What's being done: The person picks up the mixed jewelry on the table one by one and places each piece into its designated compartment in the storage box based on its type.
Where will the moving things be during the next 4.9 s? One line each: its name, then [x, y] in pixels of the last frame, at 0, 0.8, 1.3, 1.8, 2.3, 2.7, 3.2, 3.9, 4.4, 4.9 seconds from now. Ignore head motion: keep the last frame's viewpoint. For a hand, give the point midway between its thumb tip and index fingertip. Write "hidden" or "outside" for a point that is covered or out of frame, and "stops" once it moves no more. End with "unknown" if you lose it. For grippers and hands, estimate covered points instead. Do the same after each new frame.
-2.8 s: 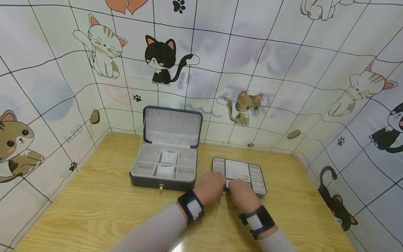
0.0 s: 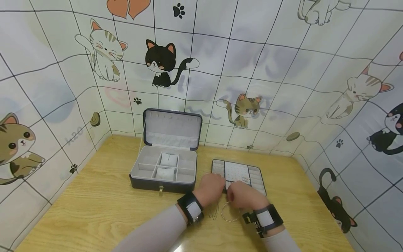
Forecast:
silver bangle bracelet: [230, 212] [231, 212] [235, 200] [236, 188] [234, 183] [230, 182] [227, 183] [223, 183] [221, 182] [219, 179]
left hand: [223, 187] [223, 187] [221, 188] [222, 188] [223, 187] [225, 178] [225, 174] [224, 175] [222, 175] [221, 171]
right hand: [236, 205] [237, 204] [243, 194] [243, 186] [243, 180] [241, 180] [237, 180] [233, 180] [232, 180] [230, 177]

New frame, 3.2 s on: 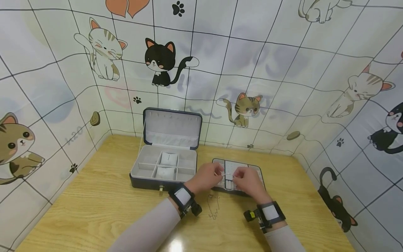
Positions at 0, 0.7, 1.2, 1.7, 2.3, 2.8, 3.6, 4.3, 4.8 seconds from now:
silver bangle bracelet: [227, 182] [223, 182] [221, 181] [219, 179] [215, 173] [206, 165] [198, 161] [190, 159] [187, 158]
left hand: [225, 174] [224, 174] [222, 174] [221, 171] [215, 166] [207, 159] [198, 156] [191, 154] [186, 153]
right hand: [237, 180] [233, 180] [232, 179] [230, 176] [227, 171] [221, 178] [205, 185] [194, 188] [193, 187]

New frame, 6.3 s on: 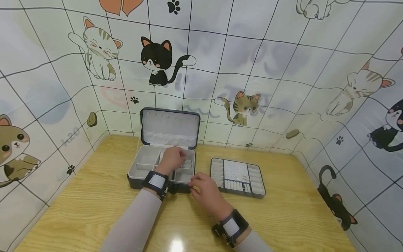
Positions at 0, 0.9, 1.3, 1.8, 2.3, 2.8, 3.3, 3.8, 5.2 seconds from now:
thin chain necklace: [211, 208] [211, 208] [211, 208] [211, 208] [211, 208] [211, 208] [211, 208] [209, 213] [214, 199]
left hand: [187, 158] [188, 156] [187, 155] [186, 154] [188, 153] [193, 153] [197, 155] [197, 155] [205, 158]
right hand: [191, 188] [191, 188] [191, 189] [191, 189] [195, 185] [210, 189] [219, 212] [213, 216] [221, 186]

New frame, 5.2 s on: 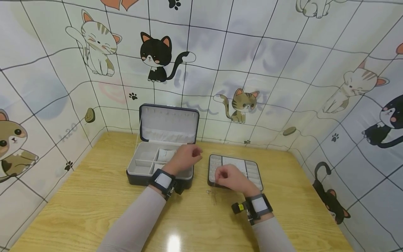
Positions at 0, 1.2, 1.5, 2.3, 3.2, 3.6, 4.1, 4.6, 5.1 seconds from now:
thin chain necklace: [213, 195] [213, 185] [214, 185] [215, 184] [215, 182] [215, 184] [214, 187] [212, 188] [212, 185]
left hand: [204, 155] [214, 187] [214, 188] [215, 186] [213, 183] [218, 189] [219, 188] [218, 183] [220, 176]
right hand: [220, 182] [220, 169] [221, 168] [222, 167] [225, 166] [223, 167] [220, 170] [219, 171] [223, 164]

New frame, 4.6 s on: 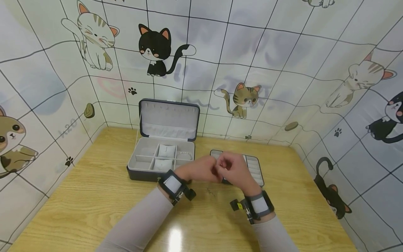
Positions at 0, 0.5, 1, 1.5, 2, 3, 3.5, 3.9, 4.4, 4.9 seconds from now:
thin chain necklace: [213, 184] [212, 181] [211, 175] [207, 169] [200, 165] [180, 157] [177, 154] [177, 154] [180, 151] [183, 140]
left hand: [219, 179] [221, 172] [217, 161] [212, 151] [206, 145] [184, 134] [180, 132] [180, 132] [184, 129] [188, 121]
right hand: [220, 168] [224, 160] [221, 161] [216, 163] [208, 170] [194, 146] [193, 141] stops

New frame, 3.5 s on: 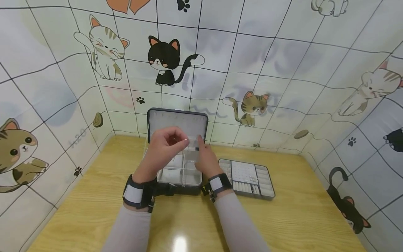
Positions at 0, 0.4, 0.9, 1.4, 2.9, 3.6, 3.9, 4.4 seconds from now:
thin chain necklace: [187, 165] [187, 165] [190, 162] [193, 150] [195, 126] [191, 129] [190, 132] [191, 132]
left hand: [190, 143] [190, 142] [193, 139] [197, 130] [199, 101] [192, 109] [192, 116] [194, 119]

